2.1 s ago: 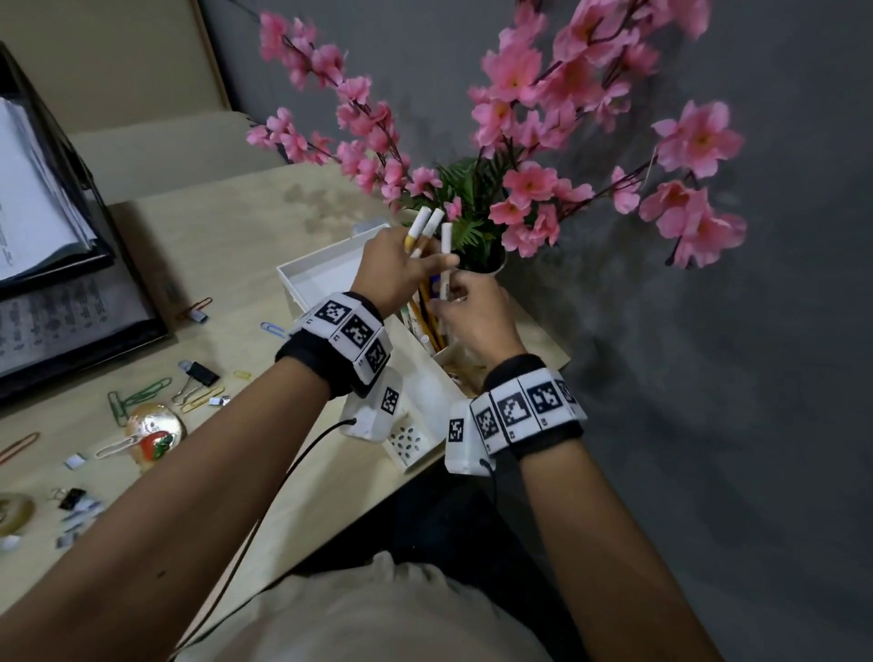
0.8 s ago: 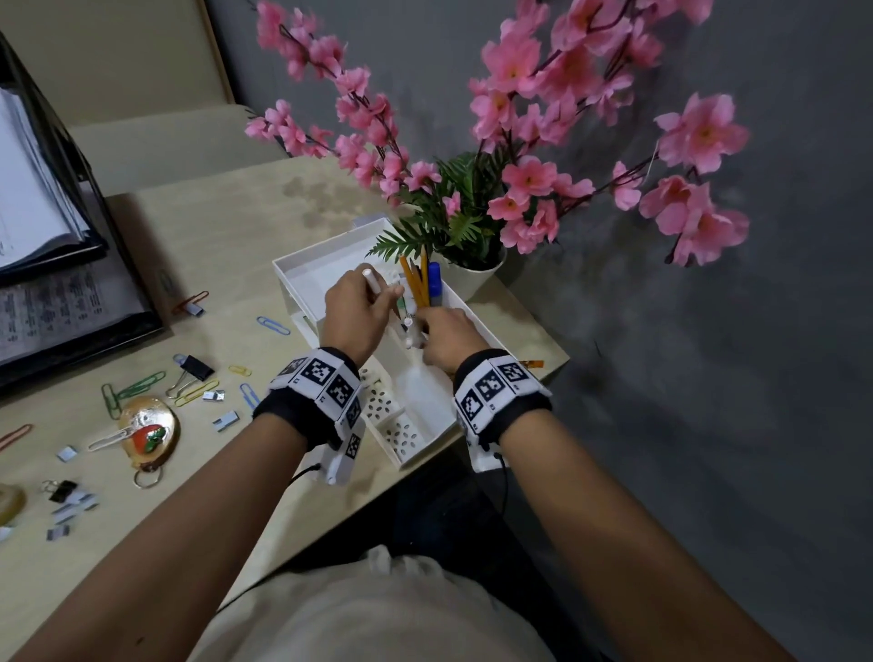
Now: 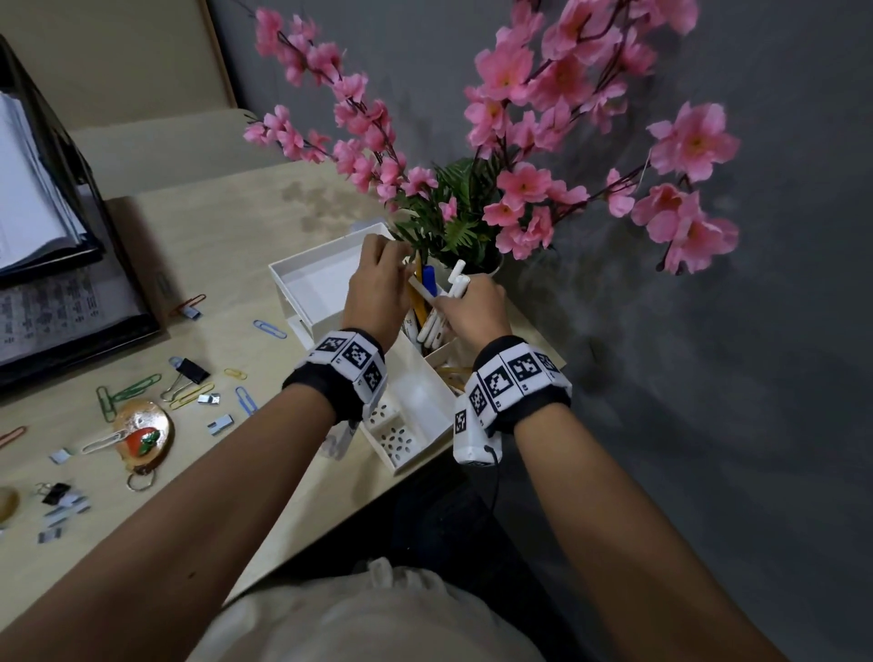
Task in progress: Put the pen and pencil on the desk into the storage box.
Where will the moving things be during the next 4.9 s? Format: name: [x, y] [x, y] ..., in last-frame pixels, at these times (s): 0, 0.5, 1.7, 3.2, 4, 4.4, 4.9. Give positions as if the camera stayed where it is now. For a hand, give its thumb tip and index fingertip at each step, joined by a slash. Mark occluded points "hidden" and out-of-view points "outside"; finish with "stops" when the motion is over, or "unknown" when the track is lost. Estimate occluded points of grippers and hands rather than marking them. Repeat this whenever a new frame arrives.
left hand: [404, 267]/[406, 253] [412, 305]/[413, 304] [409, 256]/[406, 269] outside outside outside outside
right hand: [435, 297]/[437, 300] [446, 296]/[444, 291] [424, 284]/[429, 272] outside outside outside outside

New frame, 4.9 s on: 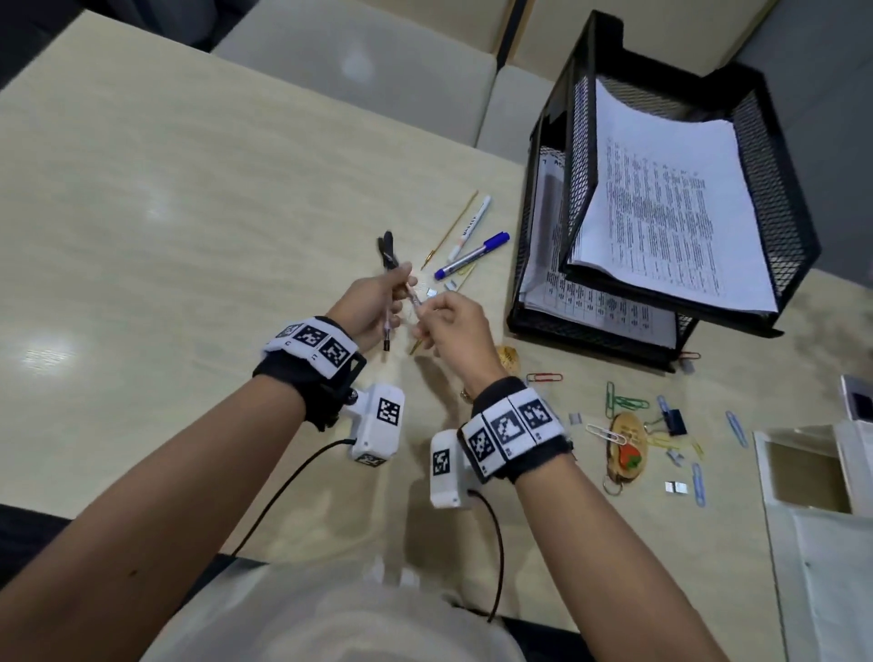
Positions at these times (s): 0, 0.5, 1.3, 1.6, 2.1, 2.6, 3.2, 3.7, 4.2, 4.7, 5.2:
clear pen with dark grip: [387, 293] [334, 263] [328, 287] [301, 260] [399, 256] [403, 292] [416, 302] [728, 436] outside outside outside
black pen: [402, 277] [327, 259] [320, 253] [297, 260] [385, 268] [395, 306] [403, 313] [698, 438] outside outside outside
blue capped pen: [472, 255] [469, 253] [344, 286] [309, 296] [390, 279] [401, 313] [405, 336] [716, 463] outside outside outside
thin gold paintbrush: [443, 307] [443, 307] hidden hidden [464, 361] [467, 332] [504, 298] outside outside outside outside
thin gold paintbrush: [450, 229] [450, 229] [450, 229] [460, 210] [410, 304] [413, 324] [425, 342] [737, 471] outside outside outside
left hand: [409, 267]/[414, 281] [354, 267]/[354, 275] [343, 247]/[352, 265] [340, 265]/[325, 275] [402, 279]/[391, 274] [415, 320]/[414, 331] [433, 340]/[430, 349] [716, 479]/[715, 490] outside outside outside
right hand: [424, 309]/[417, 315] [449, 250]/[466, 260] [428, 249]/[417, 265] [436, 244]/[437, 249] [429, 306]/[425, 308] [480, 291]/[466, 299] [498, 293]/[499, 287] [863, 524]/[871, 530] outside outside outside

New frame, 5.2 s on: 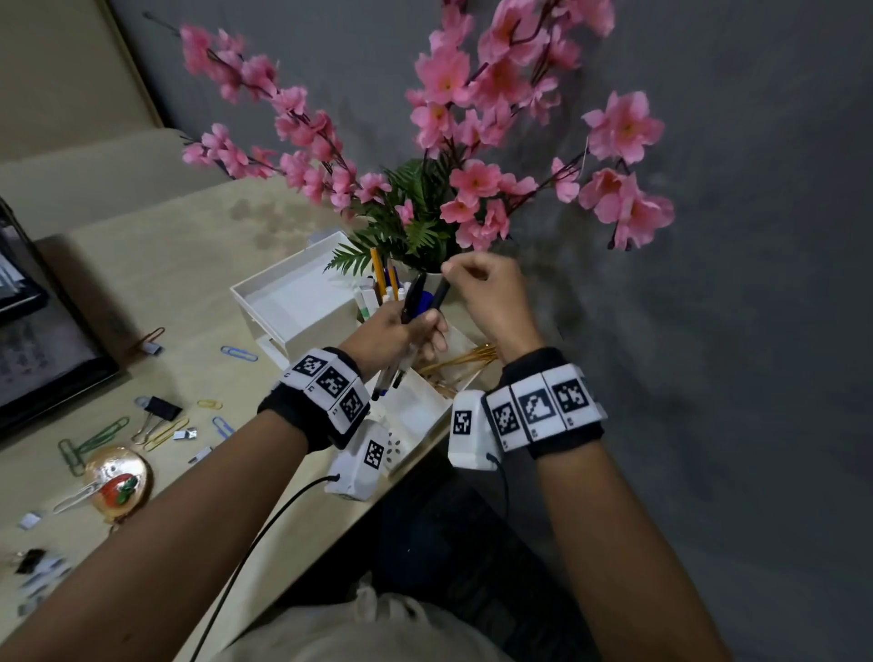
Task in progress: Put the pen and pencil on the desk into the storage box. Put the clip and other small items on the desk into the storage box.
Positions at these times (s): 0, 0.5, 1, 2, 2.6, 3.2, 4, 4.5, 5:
black pen: [411, 303] [368, 269] [385, 312] hidden hidden hidden hidden hidden hidden
blue capped pen: [421, 306] [361, 267] [370, 282] [387, 311] [381, 317] stops
white pen: outside outside outside outside outside outside outside [228, 259] [341, 241]
wooden keychain with orange fruit: outside outside outside outside outside outside outside [214, 299] [286, 288]
left hand: [435, 312]/[442, 333] [384, 271]/[385, 280] [401, 320]/[393, 314] [364, 325]/[369, 269] outside outside outside [182, 317]/[190, 345] [284, 284]/[257, 311]
right hand: [447, 264]/[440, 270] [423, 261]/[434, 261] [390, 284]/[388, 275] [399, 295]/[384, 285] outside outside outside [230, 281]/[197, 261] [336, 221]/[318, 229]

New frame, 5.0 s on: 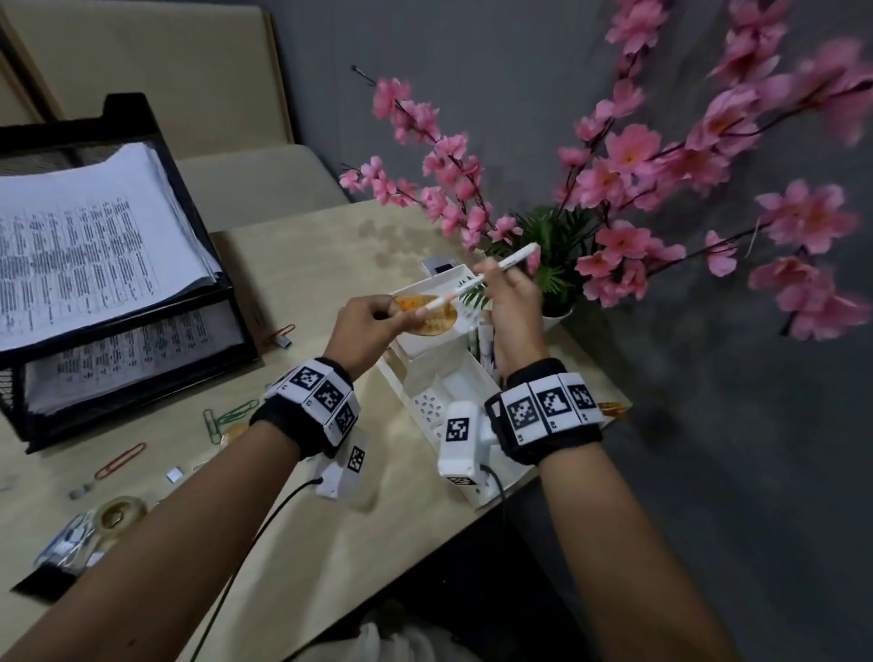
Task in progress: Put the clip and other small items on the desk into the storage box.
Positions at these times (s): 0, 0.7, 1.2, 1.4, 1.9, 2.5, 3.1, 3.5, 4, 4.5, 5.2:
white pen: [480, 278] [523, 347] hidden hidden hidden hidden hidden hidden hidden hidden hidden
wooden keychain with orange fruit: [426, 314] [420, 333] [416, 334] [407, 331] stops
wooden keychain with strawberry: hidden hidden hidden hidden [232, 461] [259, 433] [437, 295] [433, 310] [442, 313] stops
small tape roll: [119, 516] [119, 516] [119, 516] [119, 516] [108, 522] [172, 452] [387, 437] [387, 437] [408, 463] [434, 405] hidden
medium black binder clip: [282, 397] [282, 397] [282, 397] [282, 397] [282, 397] [282, 397] [282, 397] [282, 397] [282, 397] [282, 397] [295, 414]
left hand: [422, 309]/[400, 331] [414, 321]/[415, 308] [424, 340]/[411, 303] [367, 329]/[347, 296] [115, 541]/[99, 496] [193, 467]/[161, 446] [328, 408]/[325, 397] [385, 444]/[378, 428] [401, 454]/[398, 454] [348, 402]/[356, 396] [294, 414]/[276, 407]
right hand: [484, 261]/[470, 267] [531, 325]/[522, 303] [508, 350]/[504, 314] [478, 315]/[475, 281] [233, 456]/[230, 437] [266, 435]/[276, 414] [451, 284]/[434, 265] [446, 301]/[429, 288] [430, 354]/[417, 351] [444, 391]/[434, 388] [418, 395]/[407, 388]

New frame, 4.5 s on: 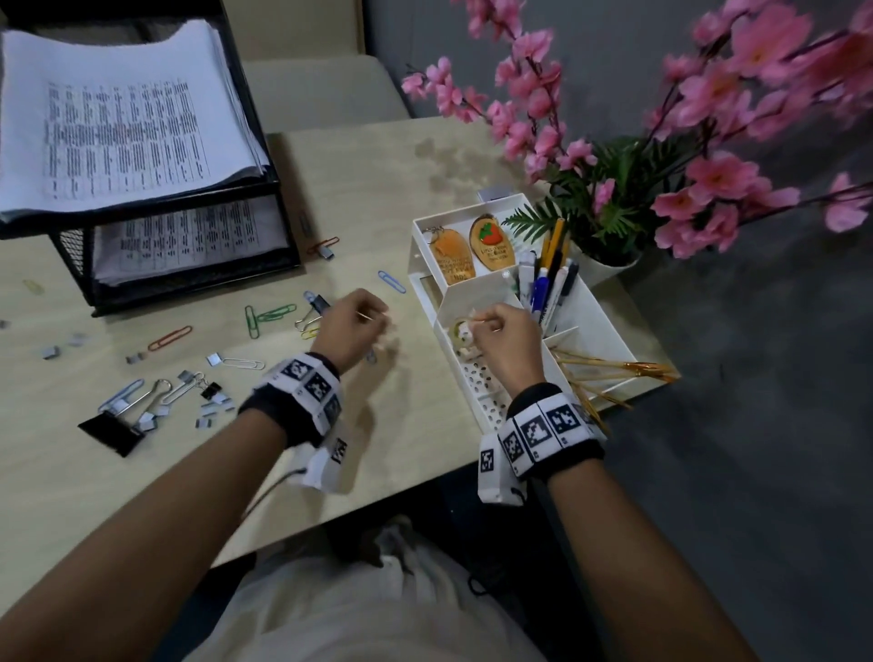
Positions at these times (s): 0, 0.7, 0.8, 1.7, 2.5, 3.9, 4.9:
medium black binder clip: [319, 304] [330, 324] [329, 316] [200, 368] hidden [520, 386] [520, 386]
large black binder clip: [112, 433] [112, 433] [112, 433] [107, 424] [284, 344] [504, 323] [504, 323]
left hand: [381, 319]/[389, 313] [329, 324]/[314, 315] [333, 318]/[317, 316] [139, 443]/[95, 415] [265, 336]/[265, 335] [470, 342]/[460, 339] [184, 302]/[189, 300]
right hand: [479, 324]/[469, 319] [452, 323]/[441, 315] [426, 320]/[414, 313] [200, 327]/[189, 333] [330, 321]/[330, 336] [530, 293]/[520, 295] [377, 331]/[380, 339]

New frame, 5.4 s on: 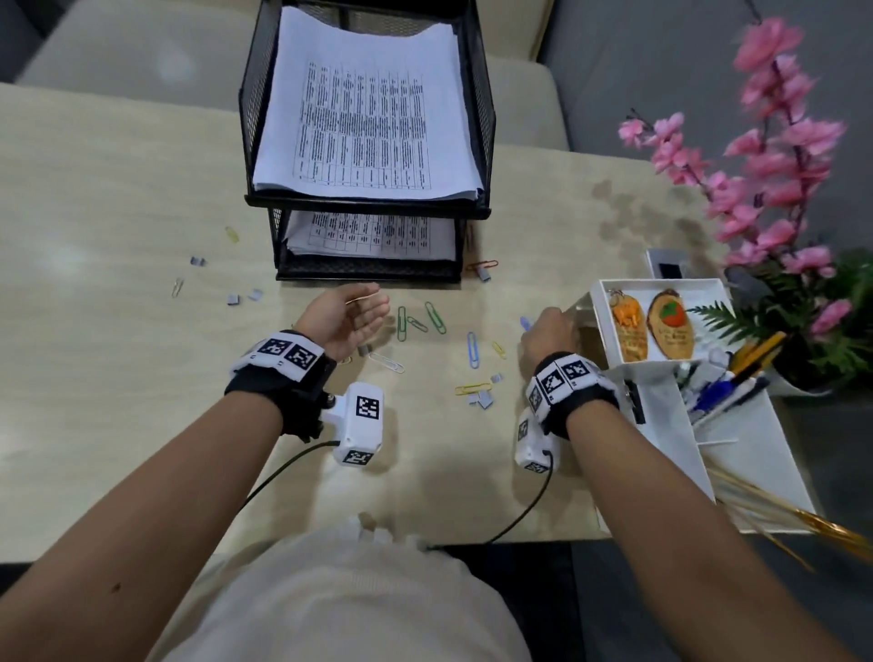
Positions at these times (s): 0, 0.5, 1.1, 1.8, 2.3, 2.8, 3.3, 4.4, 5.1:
blue paper clip: [527, 324] [404, 341] [380, 339] [351, 337] [354, 347] hidden hidden hidden hidden
red paper clip: [483, 265] hidden hidden [488, 339] [480, 347] hidden hidden hidden hidden
green paper clip: [401, 324] [401, 324] [401, 324] [401, 324] [401, 324] [401, 324] [401, 324] [401, 324] [325, 327]
left hand: [371, 287]/[377, 287] [398, 292]/[419, 311] [371, 302]/[364, 312] [358, 299]/[361, 307] [358, 307]/[363, 315] [362, 328]/[376, 336] [304, 313]/[306, 322] [295, 305]/[291, 319] [293, 315]/[316, 327]
right hand: [534, 331]/[539, 331] [468, 274]/[461, 278] [495, 307]/[475, 297] [505, 320]/[495, 320] [501, 354]/[498, 347] [457, 320]/[450, 329] [445, 310]/[444, 315] [429, 325]/[422, 327] [334, 332]/[331, 329]

